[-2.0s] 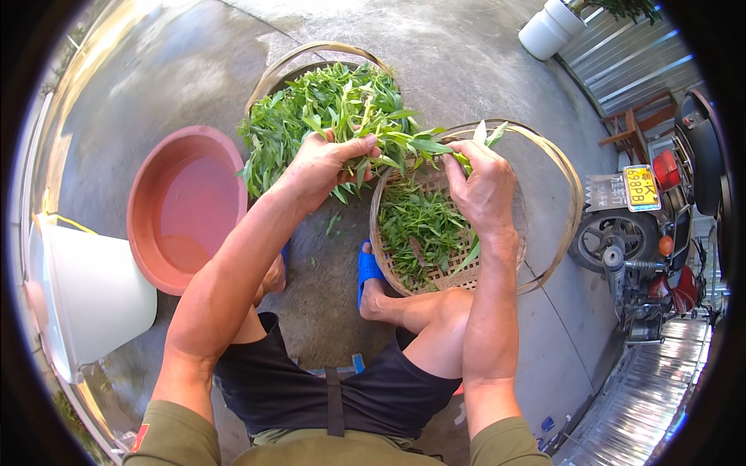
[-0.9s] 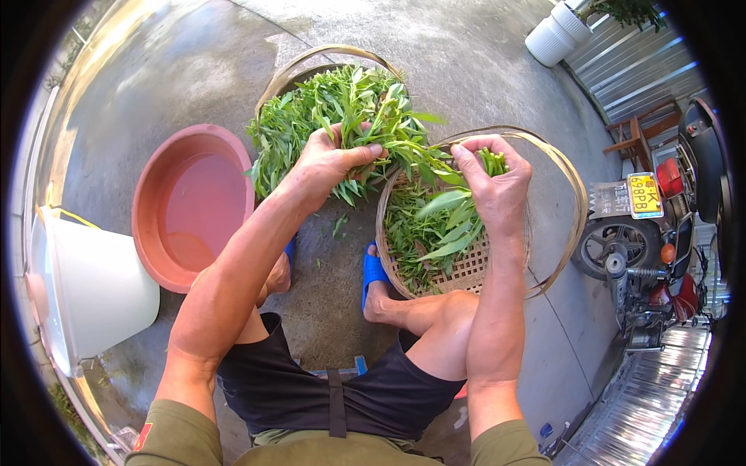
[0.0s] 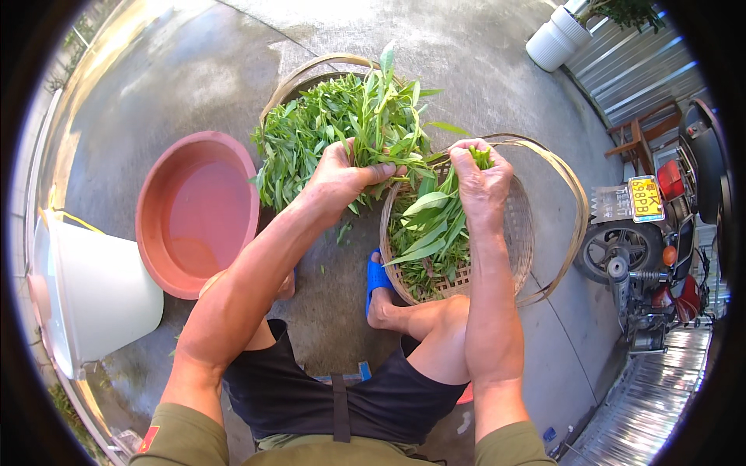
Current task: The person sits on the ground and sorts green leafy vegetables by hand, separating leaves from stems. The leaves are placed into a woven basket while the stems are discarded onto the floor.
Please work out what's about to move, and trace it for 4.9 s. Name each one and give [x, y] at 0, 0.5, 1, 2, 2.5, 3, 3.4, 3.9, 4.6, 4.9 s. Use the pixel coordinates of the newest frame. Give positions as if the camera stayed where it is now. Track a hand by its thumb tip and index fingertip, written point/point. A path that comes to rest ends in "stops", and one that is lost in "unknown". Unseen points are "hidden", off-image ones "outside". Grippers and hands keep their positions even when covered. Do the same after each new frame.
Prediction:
bundle of trimmed leafy shoots: [445, 210] [478, 206] [436, 221] [440, 213] [453, 226] [466, 233] [468, 227] [453, 234] [478, 225] [442, 228]
handful of untrimmed leafy stems: [382, 130] [379, 143] [370, 150] [371, 155] [364, 156] [370, 167] [361, 158] [352, 146] [355, 152] [364, 155]
left hand: [398, 167]/[399, 151] [360, 189]/[372, 168] [359, 187]/[370, 168] [345, 188]/[358, 173] [348, 162]/[350, 159] [353, 163]/[351, 165] [341, 149]/[343, 154] [316, 134]/[323, 138] [325, 140]/[329, 142] [336, 149]/[340, 144]
right hand: [454, 148]/[452, 151] [463, 155]/[470, 155] [417, 180]/[416, 171] [425, 162]/[423, 145] [432, 180]/[433, 181] [435, 193]/[433, 197] [444, 175]/[444, 175] [417, 192]/[417, 187] [469, 170]/[479, 173] [425, 174]/[424, 170]

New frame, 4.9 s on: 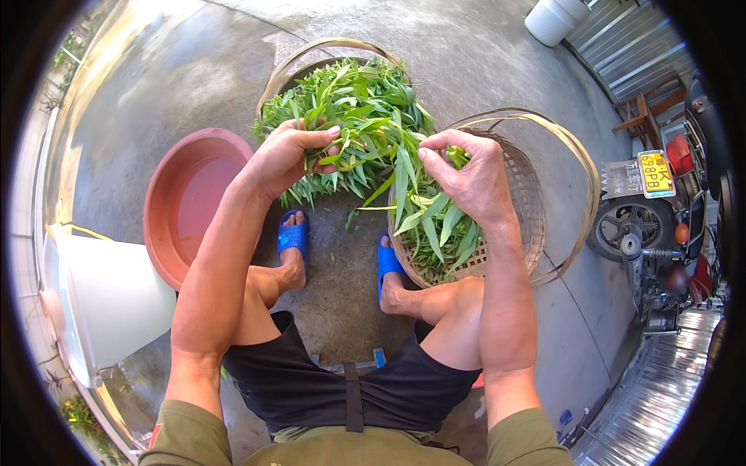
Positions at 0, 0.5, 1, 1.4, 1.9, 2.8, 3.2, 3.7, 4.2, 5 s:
bundle of trimmed leafy shoots: [449, 207] [453, 198] [482, 194] [466, 195] [440, 209] [424, 221] [489, 194] [500, 198] [512, 204] [536, 211]
handful of untrimmed leafy stems: [364, 137] [372, 149] [357, 137] [371, 151] [380, 164] [380, 177] [357, 160] [363, 136] [374, 124] hidden
left hand: [334, 133]/[338, 128] [355, 145]/[357, 141] [339, 134]/[346, 128] [356, 156]/[361, 135] [366, 187]/[380, 173] [374, 181]/[384, 166] [338, 160]/[349, 157] [339, 128]/[344, 134] [346, 125]/[356, 127] [403, 228]/[401, 221]
right hand: [427, 152]/[427, 149] [454, 129]/[453, 134] [489, 121]/[482, 123] [458, 129]/[463, 134] [409, 158]/[406, 147] [400, 171]/[401, 167] [497, 129]/[486, 127] [525, 134]/[512, 137] [537, 130]/[520, 143] [572, 142]/[560, 139]

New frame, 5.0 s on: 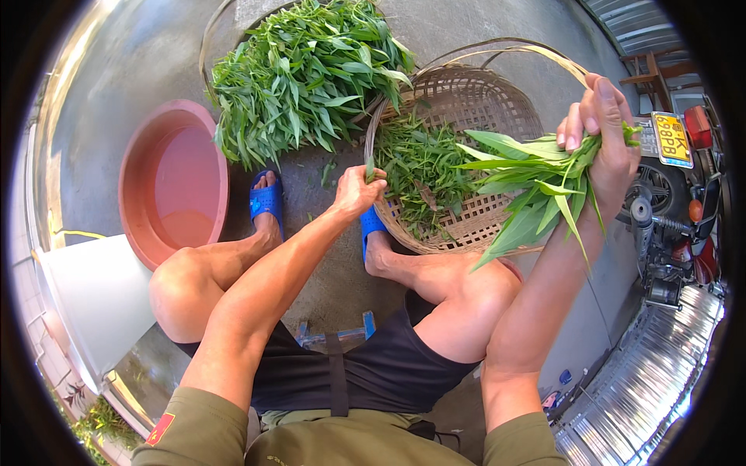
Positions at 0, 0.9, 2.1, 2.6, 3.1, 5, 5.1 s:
bundle of trimmed leafy shoots: [548, 177] [552, 180] [485, 162] [451, 149] [400, 184] [456, 168] [466, 172]
single leafy sprig: hidden hidden hidden [274, 64] [277, 121] [291, 92] [291, 91]
small green leaf scrap: [329, 172] [329, 172] [319, 144] hidden hidden hidden hidden
left hand: [383, 182]/[381, 174] [329, 181]/[349, 161] [336, 145]/[329, 146] [266, 52]/[252, 50] [262, 79]/[262, 73] [284, 69]/[274, 60] [286, 73]/[278, 62]
right hand: [602, 86]/[583, 79] [613, 109]/[594, 117] [485, 83]/[492, 76] [445, 87]/[449, 71] [368, 95]/[374, 91] [459, 62]/[441, 62] [476, 64]/[456, 62]

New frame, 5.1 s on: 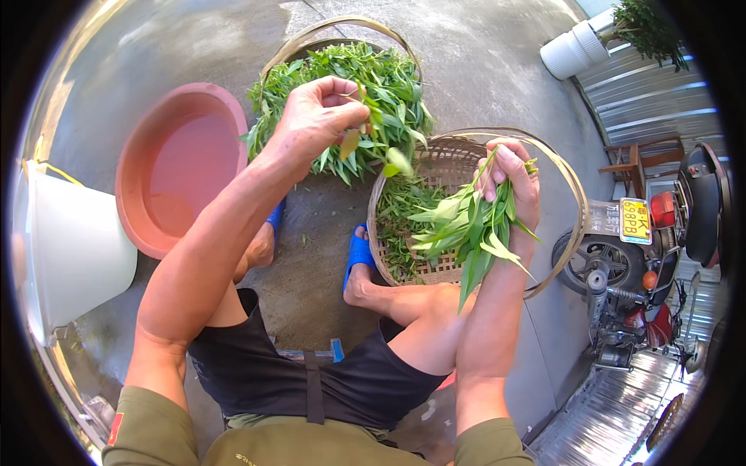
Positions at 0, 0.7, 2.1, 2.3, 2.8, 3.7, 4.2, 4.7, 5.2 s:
bundle of trimmed leafy shoots: [478, 219] [499, 226] [474, 209] [466, 208] [458, 209] [454, 212] [434, 200] [442, 199] [455, 200]
handful of long leafy stems: hidden hidden hidden hidden hidden [366, 93] [364, 99] [345, 95] [346, 96]
left hand: [370, 111]/[362, 98] [378, 196]/[382, 180] [365, 49]/[367, 45] [338, 59]/[342, 53] [337, 65]/[352, 53] [337, 100]/[343, 104] [346, 119]/[364, 120] [325, 108]/[334, 101] [330, 111]/[331, 102]
right hand: [502, 150]/[489, 146] [534, 163]/[519, 169] [448, 195]/[460, 183] [447, 191]/[458, 181] [439, 191]/[452, 180] [444, 157]/[447, 154] [431, 147]/[435, 139] [436, 148]/[438, 146] [465, 141]/[461, 145]

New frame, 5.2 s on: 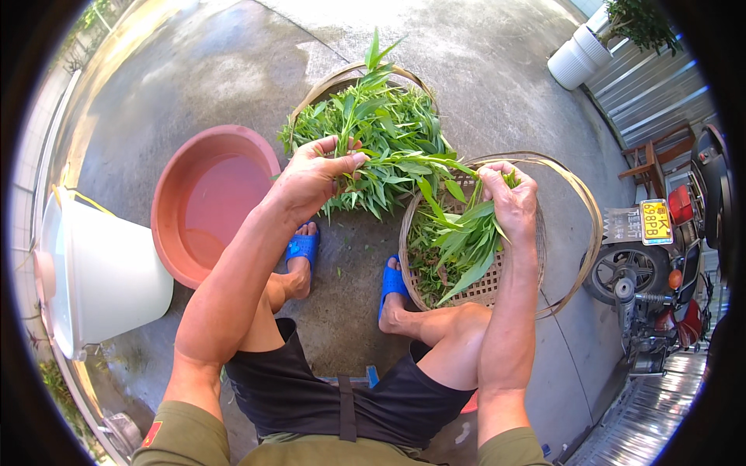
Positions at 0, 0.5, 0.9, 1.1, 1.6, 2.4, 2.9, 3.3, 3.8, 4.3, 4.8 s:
bundle of trimmed leafy shoots: [476, 227] [475, 221] [448, 236] [446, 236] [443, 236] [441, 235] [466, 229] [483, 228] [464, 220] [441, 232] [448, 237]
handful of long leafy stems: [371, 140] [361, 143] [379, 147] [382, 152] [383, 157] [381, 150] [381, 136] [372, 131] [395, 144] [400, 175] [399, 183]
left hand: [358, 154]/[358, 145] [353, 153]/[352, 144] [376, 166]/[376, 157] [381, 169]/[380, 160] [381, 168]/[383, 157] [380, 168]/[385, 153] [384, 163]/[385, 145] [369, 158]/[372, 142] [379, 172]/[387, 161] [387, 192]/[396, 176] [387, 194]/[390, 179]
right hand: [481, 171]/[477, 175] [481, 166]/[481, 175] [430, 184]/[432, 174] [430, 184]/[432, 173] [428, 192]/[429, 184] [429, 187]/[432, 182] [476, 161]/[473, 163] [506, 161]/[493, 159] [477, 163]/[472, 152] [423, 179]/[421, 167] [431, 181]/[429, 171]

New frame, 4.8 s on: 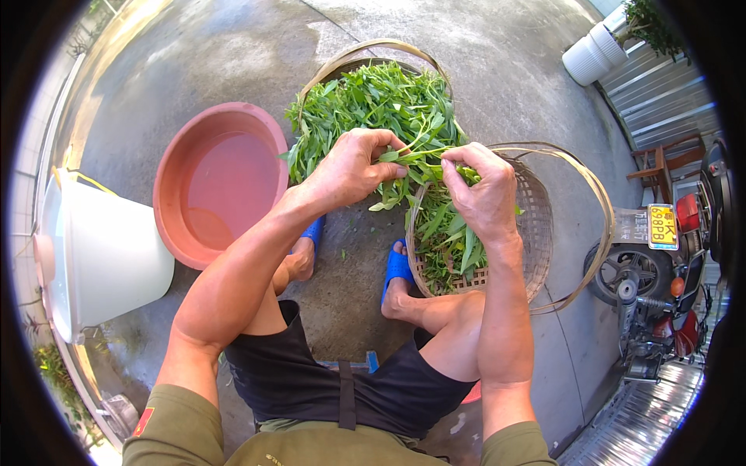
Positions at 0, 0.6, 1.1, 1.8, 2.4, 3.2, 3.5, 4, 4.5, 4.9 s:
bundle of trimmed leafy shoots: [460, 224] [452, 227] [461, 222] [464, 216] [444, 229] [532, 217] [519, 229] [444, 220] [393, 186] [383, 188]
handful of long leafy stems: [410, 165] [408, 176] [406, 182] [404, 179] [405, 187] [466, 232] hidden hidden hidden hidden
left hand: [399, 175]/[402, 161] [402, 178]/[410, 169] [404, 165]/[407, 166] [407, 157]/[406, 164] [416, 166]/[415, 169] [469, 204]/[465, 181] [474, 155]/[474, 140] [469, 218]/[459, 182] [414, 180]/[420, 168] [398, 167]/[408, 165]
right hand: [446, 164]/[444, 154] [433, 174]/[434, 169] [449, 165]/[451, 165] [459, 161]/[459, 164] [418, 188]/[425, 182] [566, 175]/[565, 175] [534, 173]/[528, 173] [434, 149]/[429, 151] [443, 114]/[407, 122] [408, 123]/[401, 123]

